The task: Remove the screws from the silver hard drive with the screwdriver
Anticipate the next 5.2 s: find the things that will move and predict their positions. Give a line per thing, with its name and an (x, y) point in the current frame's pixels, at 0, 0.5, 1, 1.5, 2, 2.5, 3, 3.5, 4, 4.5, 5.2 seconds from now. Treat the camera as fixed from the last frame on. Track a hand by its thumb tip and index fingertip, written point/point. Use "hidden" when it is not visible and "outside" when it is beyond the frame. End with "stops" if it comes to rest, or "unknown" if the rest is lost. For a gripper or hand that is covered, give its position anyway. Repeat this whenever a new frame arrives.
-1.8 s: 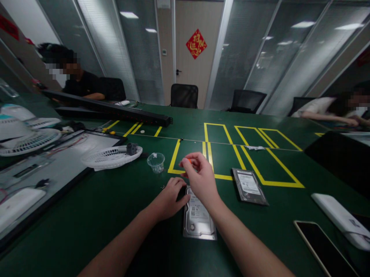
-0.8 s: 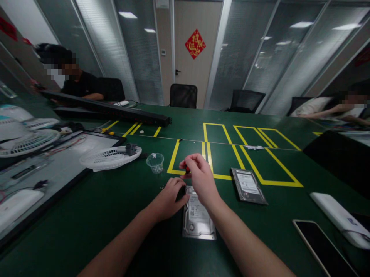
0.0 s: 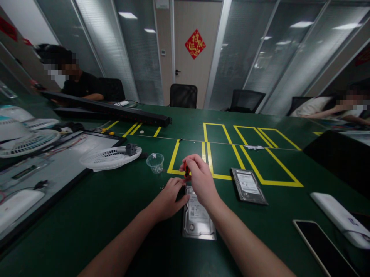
right hand: (187, 158)/(184, 164) (186, 158)/(184, 164) (186, 158)/(183, 164) (182, 157)/(184, 164) (181, 159)/(180, 165) (181, 159)/(182, 164) (178, 162)/(179, 167) (180, 163)/(178, 168) (186, 161)/(182, 168) (185, 160)/(183, 165) (185, 161)/(182, 168)

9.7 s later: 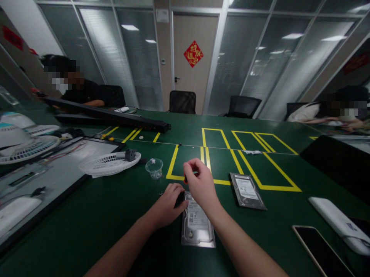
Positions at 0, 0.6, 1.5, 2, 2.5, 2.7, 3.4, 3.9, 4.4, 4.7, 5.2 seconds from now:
right hand: (185, 164)/(186, 170) (186, 163)/(189, 167) stops

